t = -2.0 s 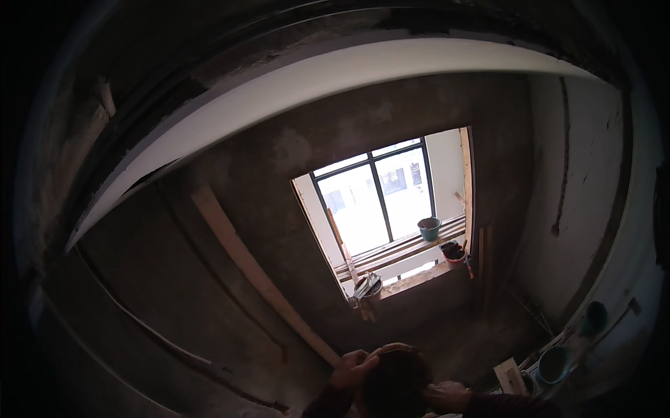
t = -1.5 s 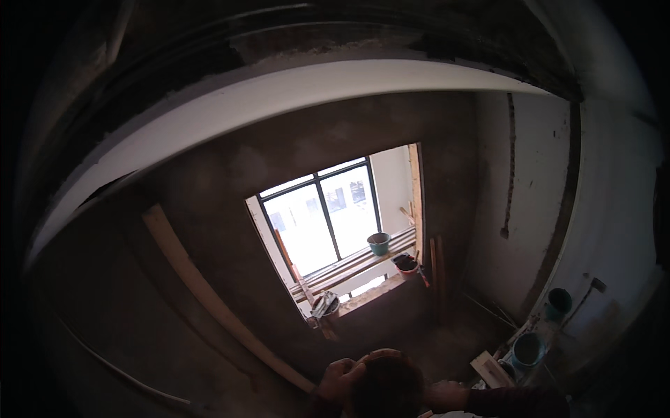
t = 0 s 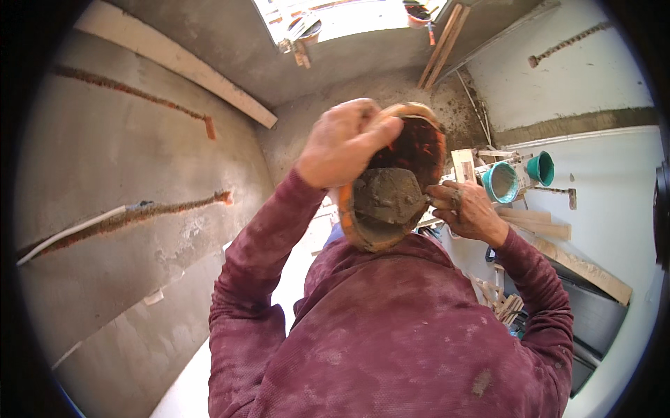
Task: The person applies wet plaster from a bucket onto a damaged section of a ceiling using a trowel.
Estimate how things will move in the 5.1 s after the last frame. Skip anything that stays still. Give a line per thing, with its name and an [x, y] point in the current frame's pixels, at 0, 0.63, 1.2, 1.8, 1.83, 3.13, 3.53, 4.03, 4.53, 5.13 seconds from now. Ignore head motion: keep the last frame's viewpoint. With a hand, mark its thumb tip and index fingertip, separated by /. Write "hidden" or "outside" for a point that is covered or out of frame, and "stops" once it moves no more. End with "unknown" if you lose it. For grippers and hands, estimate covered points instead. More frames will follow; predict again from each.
orange plastic bucket: [393, 176] [477, 90] hidden hidden hidden hidden hidden [441, 109] [384, 161] [397, 163]
steel trowel with wooden handle: [403, 195] [564, 160] hidden hidden hidden hidden hidden [520, 182] [491, 211] [505, 197]
left hand: [395, 121]/[377, 130] outside unknown
right hand: [438, 212]/[430, 195] [552, 246]/[568, 224] unknown

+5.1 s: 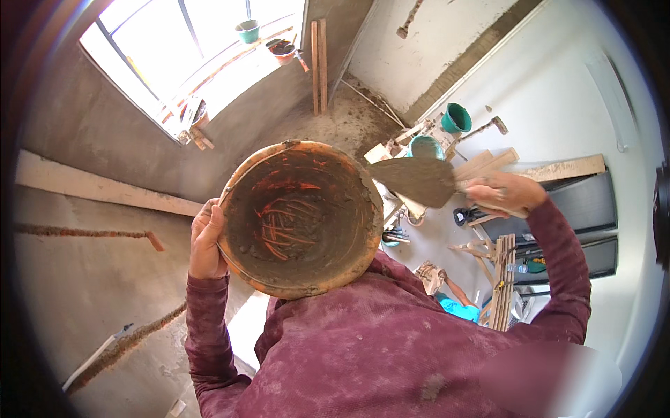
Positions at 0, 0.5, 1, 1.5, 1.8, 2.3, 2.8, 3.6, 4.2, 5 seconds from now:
orange plastic bucket: [299, 219] [319, 222] [339, 209] [345, 199] [345, 197] [336, 200] [337, 196] [341, 197] [362, 192] [313, 173]
steel trowel with wooden handle: [427, 182] [425, 180] [383, 160] [376, 184] [369, 227] [362, 243] [352, 197] [372, 211] [351, 213] [384, 170]
left hand: [213, 203]/[231, 201] [252, 183]/[263, 190] [310, 147]/[297, 164] [291, 150]/[295, 159] [292, 147]/[294, 155] [286, 142]/[290, 153] [291, 136]/[294, 150] [307, 144]/[305, 157] [336, 149]/[330, 152] [237, 134]/[248, 140]
right hand: [470, 196]/[471, 201] [482, 173]/[460, 160] [400, 168]/[393, 150] [399, 175]/[403, 166] [395, 209]/[389, 194] [396, 220]/[406, 203] [383, 181]/[385, 166] [397, 193]/[400, 181] [402, 212]/[386, 196] [417, 218]/[417, 195]

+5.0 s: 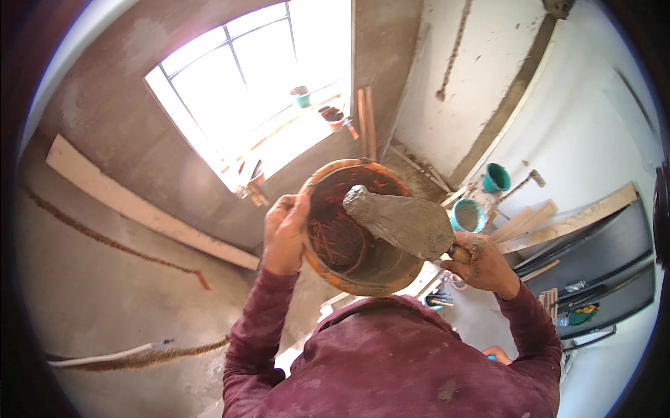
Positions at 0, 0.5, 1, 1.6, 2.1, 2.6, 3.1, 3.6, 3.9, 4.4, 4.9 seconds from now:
orange plastic bucket: [361, 228] [408, 122] [474, 61] [514, 26] [516, 1] outside outside outside outside outside outside
steel trowel with wooden handle: [419, 227] [574, 126] hidden hidden hidden hidden hidden hidden hidden hidden hidden
left hand: [304, 193]/[311, 199] [302, 57]/[325, 70] outside unknown
right hand: [447, 267]/[447, 247] [581, 222]/[593, 200] unknown

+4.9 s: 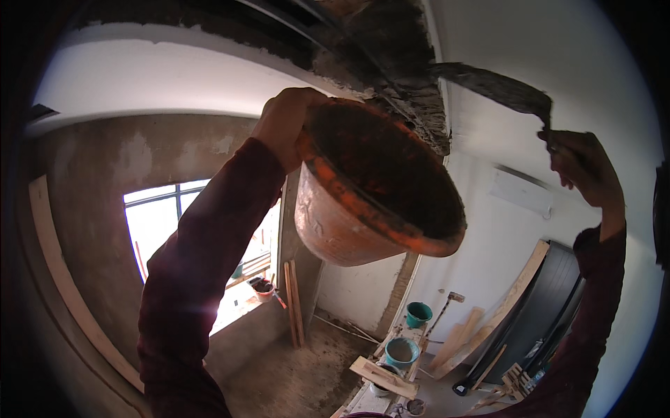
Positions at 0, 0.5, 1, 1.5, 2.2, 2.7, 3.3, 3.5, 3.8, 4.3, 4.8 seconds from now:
orange plastic bucket: [375, 183] [355, 205] [295, 321] [277, 381] outside [244, 409] [267, 374] [281, 375] [287, 375] [298, 363] [300, 362]
steel trowel with wooden handle: [517, 95] [524, 117] [367, 301] [325, 159] [321, 89] [271, 193] [293, 353] [281, 357] [291, 363] [304, 374] [305, 386]
left hand: [323, 96]/[333, 101] [297, 128]/[306, 134] [254, 288]/[255, 297] [228, 374]/[233, 378] outside [191, 410]/[199, 408] [221, 361]/[225, 366] [237, 359]/[240, 367] [249, 354]/[251, 361] [274, 343]/[267, 343] [274, 341]/[270, 340]
right hand: [553, 153]/[545, 143] [554, 176]/[544, 164] [388, 322]/[385, 312] [343, 210]/[317, 220] [294, 94]/[253, 88] [277, 259]/[258, 273] [330, 347]/[320, 338] [315, 345]/[305, 339] [297, 339]/[290, 333] [323, 363]/[317, 358] [327, 375]/[319, 372]

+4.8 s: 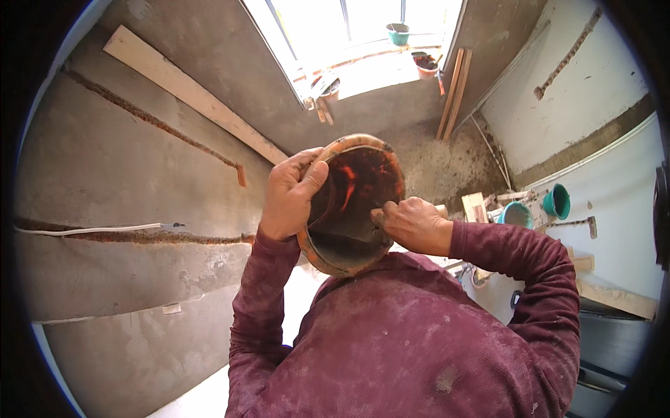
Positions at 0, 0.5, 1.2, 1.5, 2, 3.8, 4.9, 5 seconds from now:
orange plastic bucket: [351, 205] [315, 193] [350, 196] [347, 208] [354, 205] [337, 213] [301, 180] [302, 179]
steel trowel with wooden handle: [358, 225] [370, 209] hidden hidden hidden [390, 191] hidden hidden
left hand: [325, 164]/[330, 155] [240, 185]/[254, 174] [273, 189]/[285, 180] [276, 204]/[284, 196] [278, 201]/[289, 191] [298, 199]/[298, 191] [259, 184]/[266, 171] [262, 181]/[269, 169]
right hand: [392, 226]/[388, 215] [424, 236]/[416, 207] unknown

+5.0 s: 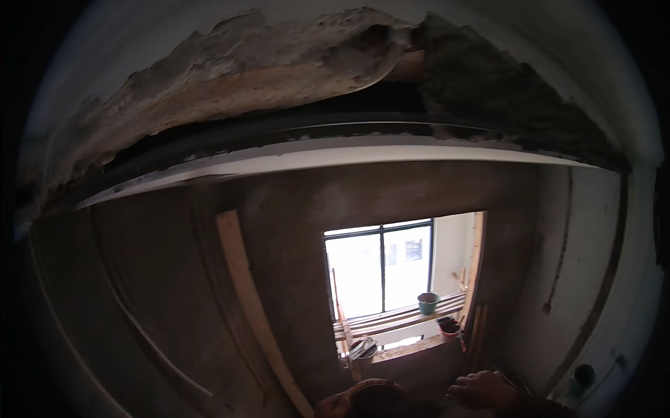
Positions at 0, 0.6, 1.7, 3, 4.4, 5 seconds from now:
orange plastic bucket: [377, 401] [394, 417] [440, 402] [468, 387] [510, 384] [463, 406]
steel trowel with wooden handle: hidden outside [445, 395] [468, 404] [476, 414] [489, 416]
left hand: [347, 398]/[351, 392] [378, 391]/[383, 383] [446, 370]/[448, 368] [459, 356]/[458, 350] [514, 369]/[520, 358] [448, 384]/[445, 382]
right hand: [458, 401]/[451, 392] outside [459, 414]/[462, 405] outside [491, 417]/outside outside

